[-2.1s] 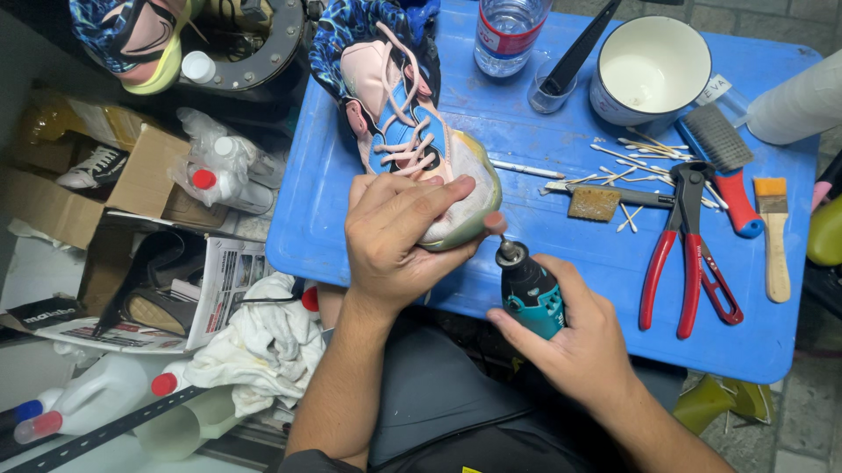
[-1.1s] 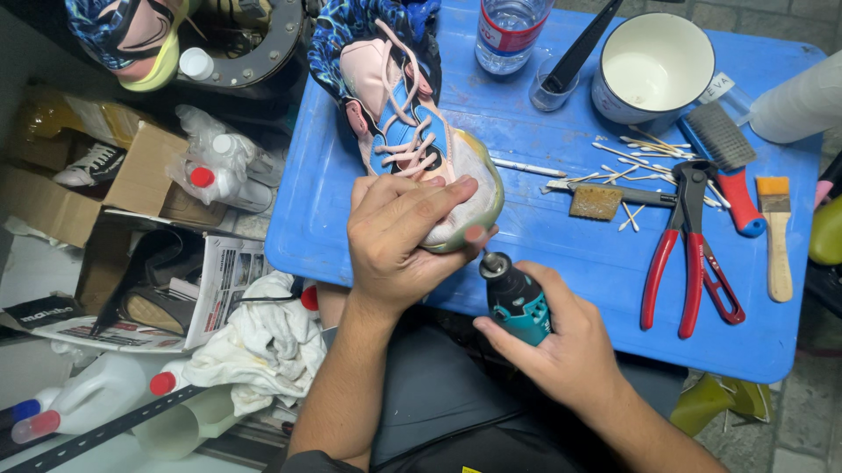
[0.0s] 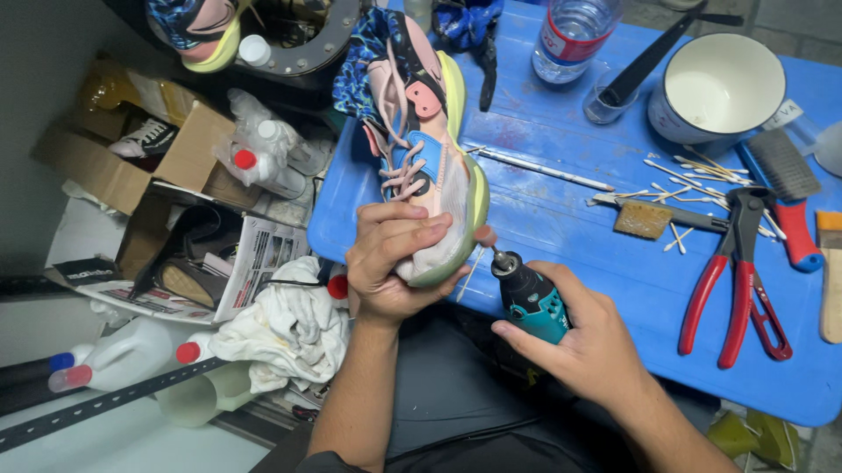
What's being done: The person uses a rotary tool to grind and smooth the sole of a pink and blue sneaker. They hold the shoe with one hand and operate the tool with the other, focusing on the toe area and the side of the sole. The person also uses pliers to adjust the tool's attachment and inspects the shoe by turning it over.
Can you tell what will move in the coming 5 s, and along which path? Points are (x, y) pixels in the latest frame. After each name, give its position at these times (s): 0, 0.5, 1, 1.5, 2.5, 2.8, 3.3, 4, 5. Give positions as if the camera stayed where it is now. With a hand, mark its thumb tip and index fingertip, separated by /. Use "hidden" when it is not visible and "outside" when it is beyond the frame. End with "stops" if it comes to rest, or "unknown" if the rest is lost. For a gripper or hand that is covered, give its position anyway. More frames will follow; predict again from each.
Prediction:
pink and blue sneaker: (424, 151) (411, 150) (412, 151) (413, 148) (412, 150) (411, 152) (413, 149) (414, 146) (486, 119)
teal and black rotary tool: (535, 305) (527, 313) (515, 328) (531, 304) (522, 317) (515, 324) (519, 321) (501, 337) (592, 323)
left hand: (472, 261)/(442, 233) (466, 261)/(435, 230) (465, 261)/(437, 232) (464, 265)/(435, 232) (464, 262)/(436, 233) (457, 263)/(428, 233) (462, 258)/(431, 231) (476, 260)/(446, 226) (563, 239)/(559, 186)
right hand: (500, 331)/(521, 272) (496, 338)/(520, 278) (486, 353)/(503, 293) (500, 331)/(524, 270) (491, 339)/(515, 280) (485, 345)/(506, 286) (486, 340)/(510, 281) (476, 360)/(496, 299) (550, 335)/(586, 290)

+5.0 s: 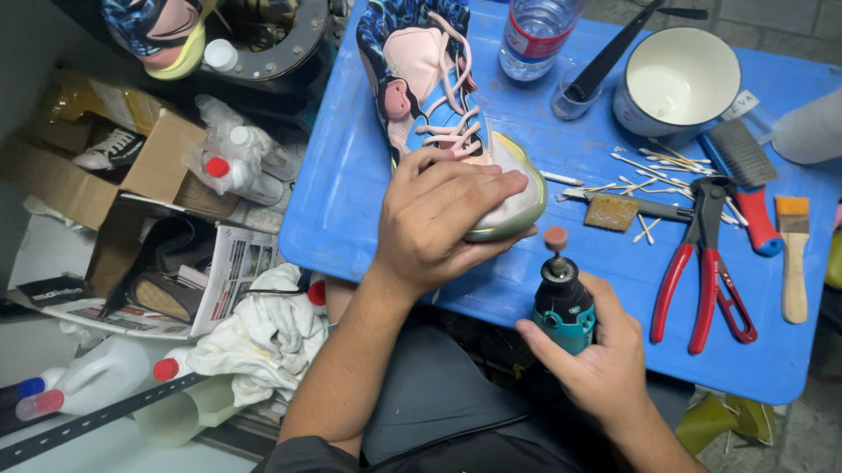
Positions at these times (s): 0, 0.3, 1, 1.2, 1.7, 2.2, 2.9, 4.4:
teal and black rotary tool: (564, 313) (575, 308) (579, 303) (576, 303) (558, 309) (562, 307) (559, 303) (559, 298)
left hand: (528, 231)/(519, 178) (555, 232)/(556, 181) (565, 239)/(564, 199) (571, 237)/(562, 196) (585, 235)/(567, 191) (574, 236)/(566, 183) (568, 238)/(567, 177) (561, 235)/(552, 176)
right hand: (525, 326)/(557, 281) (534, 321)/(564, 278) (538, 315)/(573, 267) (532, 316)/(567, 273) (518, 323)/(552, 276) (520, 319)/(554, 276) (519, 316)/(550, 271) (519, 311)/(549, 270)

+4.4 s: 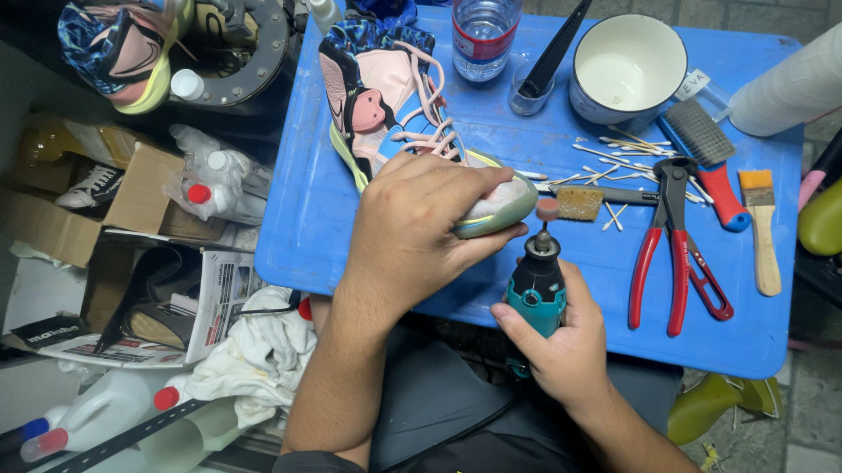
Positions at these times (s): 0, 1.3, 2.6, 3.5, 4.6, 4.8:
pink and blue sneaker: (405, 125) (404, 132) (408, 190) stops
teal and black rotary tool: (537, 294) (546, 299) (591, 294) (580, 292) (575, 289) (574, 289)
left hand: (522, 234)/(506, 178) (515, 243)/(497, 185) (541, 369)/(518, 322) (590, 373)/(552, 308) (582, 393)/(564, 311) (580, 392)/(563, 313)
right hand: (499, 311)/(525, 267) (511, 321)/(529, 271) (637, 264)/(565, 242) (613, 269)/(557, 245) (604, 263)/(557, 241) (604, 263)/(555, 240)

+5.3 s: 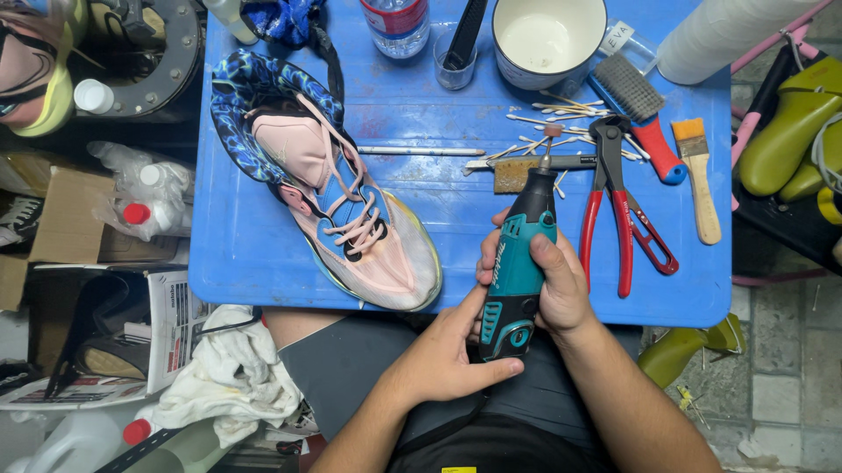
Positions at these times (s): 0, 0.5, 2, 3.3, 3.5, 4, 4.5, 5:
teal and black rotary tool: (518, 265) (495, 299) (503, 326) (523, 354) (525, 348) (519, 367) (515, 398) (502, 315)
red-handled pliers: (606, 198) (606, 198) (606, 198) (612, 347) (605, 349) (604, 357) (613, 368) (633, 241)
left hand: (521, 367)/(516, 290) (522, 355)/(505, 309) (524, 367)/(513, 311) (555, 338)/(561, 313) (560, 343)/(558, 310) (548, 357)/(561, 337) (514, 348)/(557, 397) (542, 294)/(527, 271)
right hand: (542, 235)/(499, 219) (533, 274)/(470, 264) (531, 303)/(484, 265) (601, 386)/(603, 377) (596, 390)/(589, 369) (595, 390)/(577, 350) (592, 387)/(569, 348) (625, 275)/(643, 252)

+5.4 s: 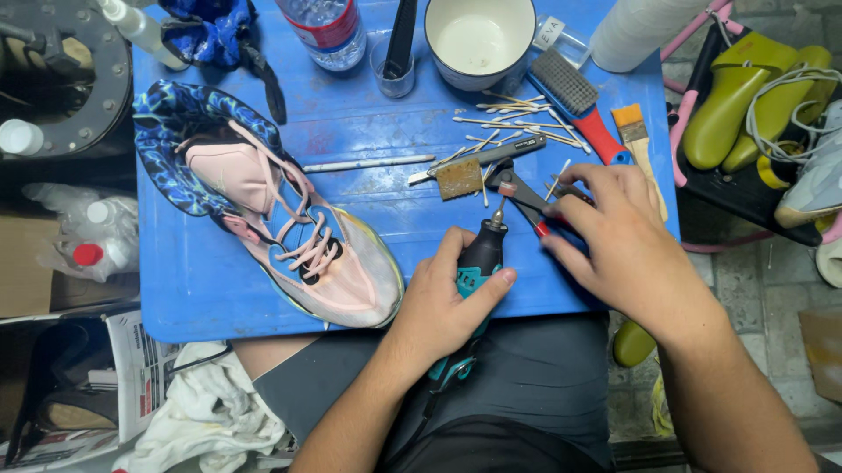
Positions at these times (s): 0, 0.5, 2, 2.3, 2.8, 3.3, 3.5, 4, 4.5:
teal and black rotary tool: (471, 292) (462, 293) (455, 296) (456, 296) (455, 299) (452, 334) (454, 356) (444, 381) (436, 382)
red-handled pliers: (550, 221) (545, 217) (545, 217) (545, 217) (544, 217) (587, 264) (573, 296) (541, 340) (533, 345)
left hand: (512, 279)/(482, 255) (501, 279)/(476, 256) (493, 283)/(473, 259) (495, 284)/(475, 257) (491, 285)/(480, 260) (467, 299)/(492, 286) (455, 313)/(497, 315) (458, 340)/(489, 337) (452, 346)/(482, 342)
right hand: (551, 248)/(559, 217) (496, 218)/(481, 216) (489, 219)/(480, 183) (489, 221)/(478, 172) (509, 237)/(523, 195) (594, 287)/(581, 277) (572, 325)/(560, 308) (527, 379)/(512, 352) (533, 395)/(503, 342)

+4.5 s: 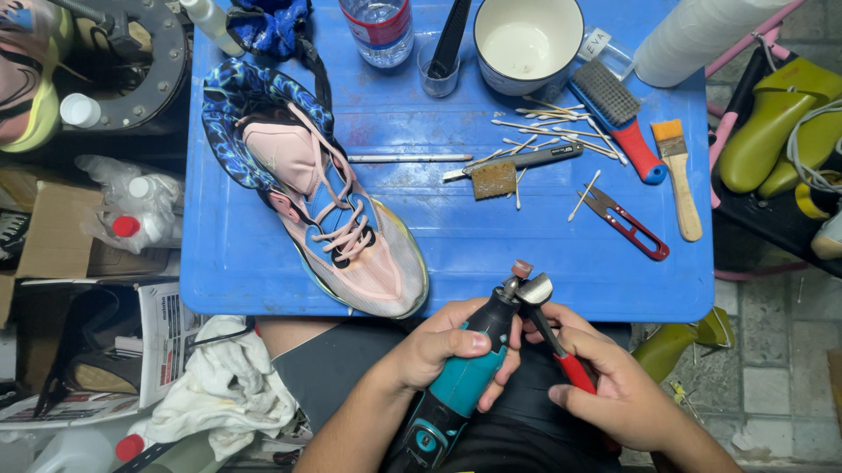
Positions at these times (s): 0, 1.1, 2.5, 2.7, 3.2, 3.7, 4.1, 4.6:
teal and black rotary tool: (463, 374) (478, 343) (494, 348) (469, 339) (440, 260) (456, 259) (514, 283) (506, 289)
red-handled pliers: (559, 349) (559, 366) (594, 316) (579, 302) (561, 232) stops
left hand: (483, 340)/(511, 341) (514, 340)/(496, 303) (513, 329)/(534, 304) (476, 300)/(498, 266) (418, 207)/(421, 178) (454, 222)/(450, 184) (371, 271)/(367, 241) (411, 344)/(416, 297)
right hand: (555, 400)/(529, 344) (555, 413)/(566, 382) (610, 362)/(587, 306) (592, 338)/(568, 293) (593, 224)/(596, 180) (533, 332)/(482, 267) (491, 296)/(480, 263) (483, 298)/(467, 255)

